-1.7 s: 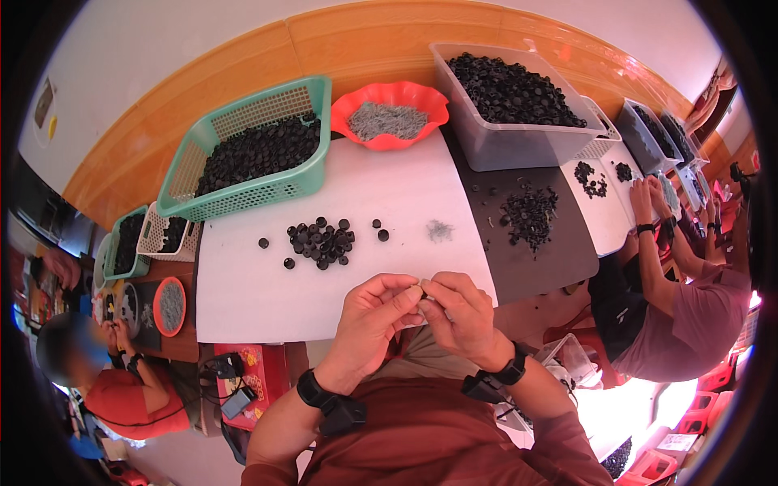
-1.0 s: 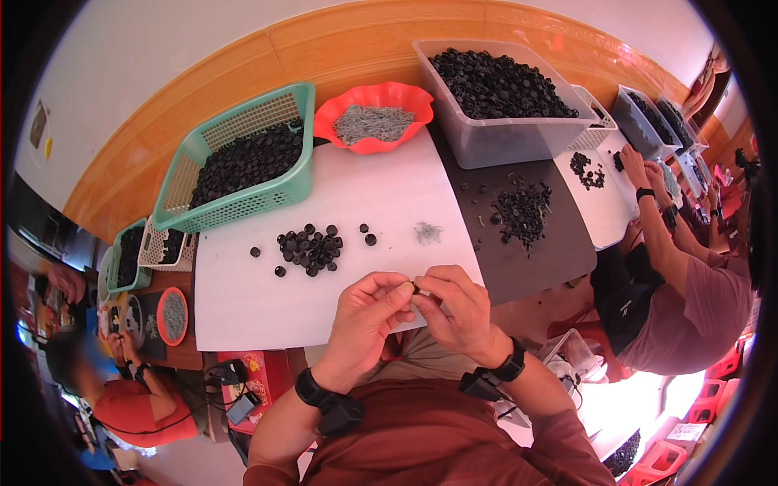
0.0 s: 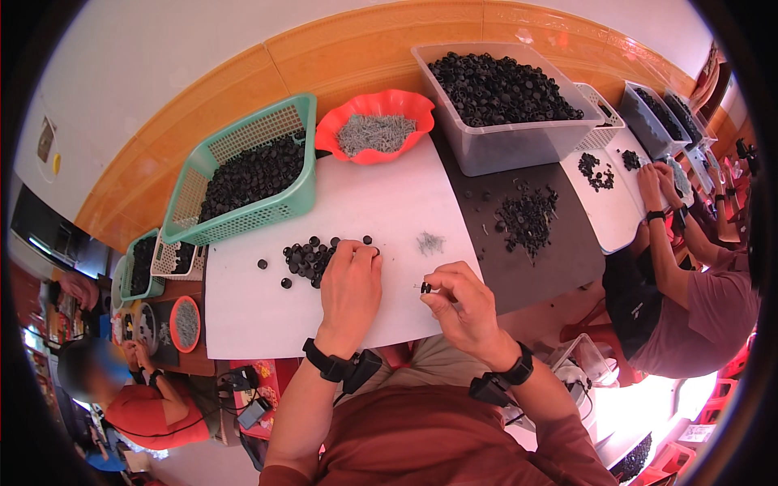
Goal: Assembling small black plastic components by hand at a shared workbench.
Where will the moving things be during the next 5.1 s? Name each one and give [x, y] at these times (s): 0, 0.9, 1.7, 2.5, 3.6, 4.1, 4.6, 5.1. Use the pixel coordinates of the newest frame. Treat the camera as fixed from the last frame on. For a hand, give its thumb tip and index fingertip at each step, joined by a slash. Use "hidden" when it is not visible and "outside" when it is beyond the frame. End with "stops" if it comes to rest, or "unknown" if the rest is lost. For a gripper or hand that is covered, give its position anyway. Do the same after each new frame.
black plastic piece with metal pin: [425, 288] [429, 285] [428, 288] [424, 291] [386, 308] stops
round black plastic cap: [374, 252] hidden [386, 286] [378, 293] [373, 305] [376, 305] [379, 306] [382, 306]
left hand: [377, 262]/[372, 253] [384, 287]/[388, 279] [386, 294]/[387, 282] [377, 302]/[379, 282] [359, 305]/[365, 291] unknown
right hand: [422, 299]/[428, 282] [425, 296]/[431, 281] [425, 297]/[430, 284] [422, 300]/[427, 286] [390, 316]/[385, 300] stops

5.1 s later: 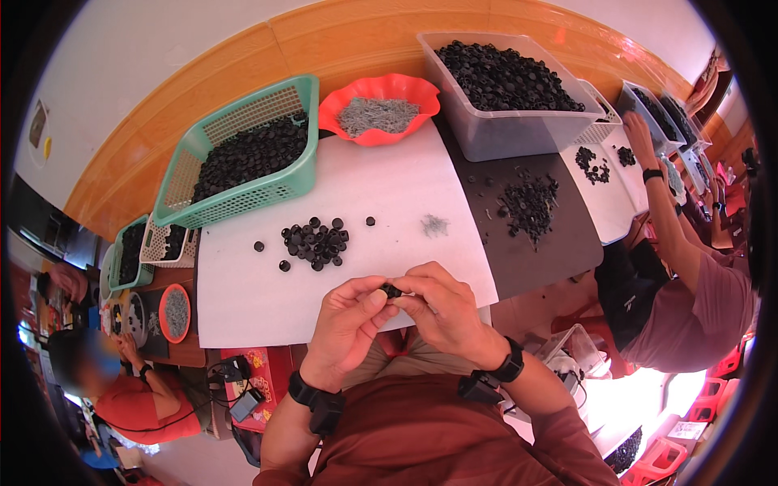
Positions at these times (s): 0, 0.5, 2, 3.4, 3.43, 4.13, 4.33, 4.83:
black plastic piece with metal pin: [395, 292] [397, 293] [408, 299] [408, 325] [408, 325] hidden hidden hidden
round black plastic cap: [388, 289] [392, 289] [403, 296] [404, 325] [404, 326] hidden hidden hidden
left hand: [376, 295]/[382, 280] [380, 297]/[388, 281] [396, 305]/[403, 289] [397, 325]/[394, 306] [397, 326]/[393, 307] [380, 309]/[376, 293] [295, 212]/[289, 196] [315, 306]/[299, 276]
right hand: [399, 300]/[393, 283] [400, 299]/[396, 284] [407, 305]/[411, 295] [402, 332]/[395, 318] [402, 333]/[395, 319] [400, 331]/[397, 305] [405, 325]/[400, 300] [426, 287]/[421, 278]

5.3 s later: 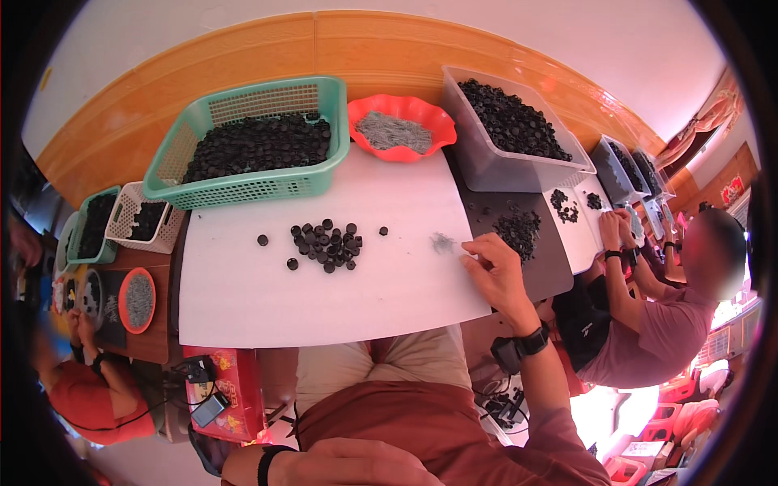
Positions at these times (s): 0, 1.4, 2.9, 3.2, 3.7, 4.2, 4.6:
round black plastic cap: [383, 231] [383, 231] hidden hidden [407, 271] [416, 287] [417, 291]
thin metal pin: hidden hidden [450, 297] [453, 296] [439, 284] [425, 291] [424, 294]
left hand: outside [384, 352]/[390, 339] [380, 243]/[390, 231] [372, 237]/[382, 230] [402, 275]/[408, 265] [404, 287]/[413, 276] [406, 292]/[415, 281]
right hand: [465, 258]/[466, 246] [460, 260]/[463, 250] [451, 303]/[452, 296] [455, 302]/[457, 295] [446, 290]/[447, 283] [432, 295]/[434, 288] [429, 301]/[430, 294]

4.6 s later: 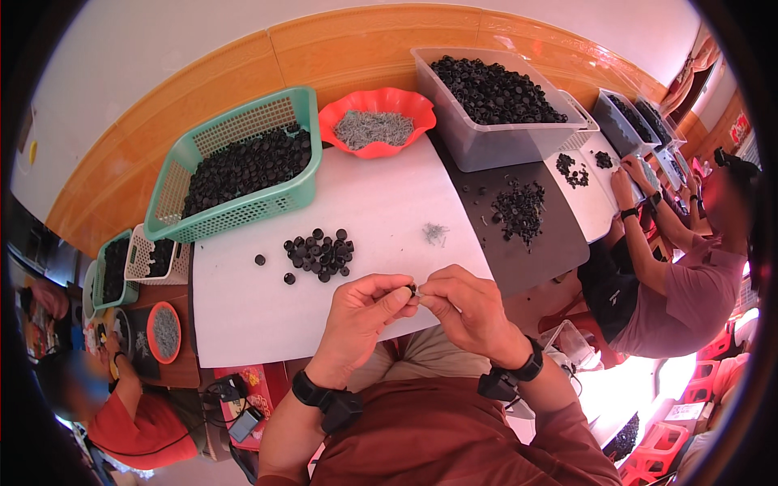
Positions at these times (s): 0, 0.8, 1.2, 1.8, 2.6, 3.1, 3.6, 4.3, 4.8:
round black plastic cap: [412, 289] [428, 299] [421, 301] [415, 297] [430, 295] [433, 297] [432, 298] [407, 305] [375, 312]
thin metal pin: [418, 293] hidden hidden hidden [423, 294] [426, 296] [425, 298] [400, 304] [368, 310]
round black plastic cap: [289, 278] [289, 278] [289, 278] [289, 278] [290, 278] [300, 280] [304, 287] [312, 300] [334, 306]
left hand: [401, 292]/[410, 279] [412, 302]/[417, 294] [405, 300]/[410, 288] [398, 298]/[406, 285] [286, 285]/[276, 274] [299, 289]/[295, 280] [305, 294]/[302, 283] [308, 305]/[311, 291] [319, 308]/[330, 292]
right hand: [425, 299]/[424, 292] [428, 310]/[422, 288] [417, 314]/[413, 286] [416, 304]/[416, 290] [425, 305]/[431, 288] [428, 307]/[433, 289] [429, 308]/[433, 292] [404, 315]/[405, 297] [376, 322]/[373, 304]

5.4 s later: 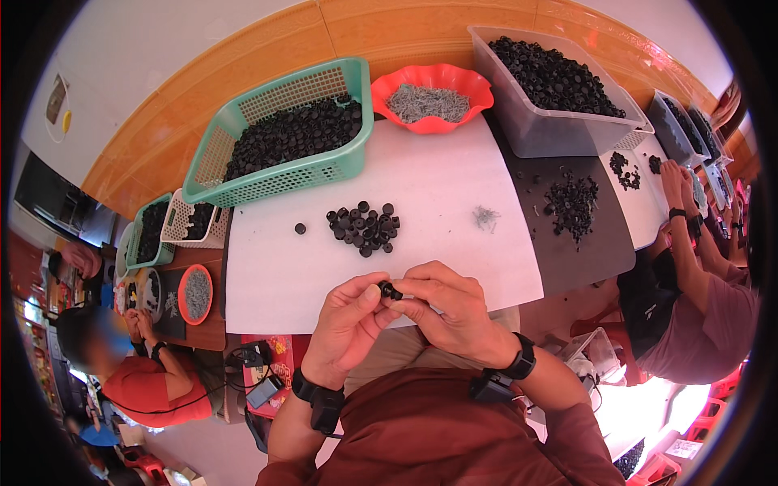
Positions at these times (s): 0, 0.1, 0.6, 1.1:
left hand: [368, 289]/[383, 274] [371, 290]/[385, 275] [378, 294]/[391, 280] [383, 295]/[397, 284]

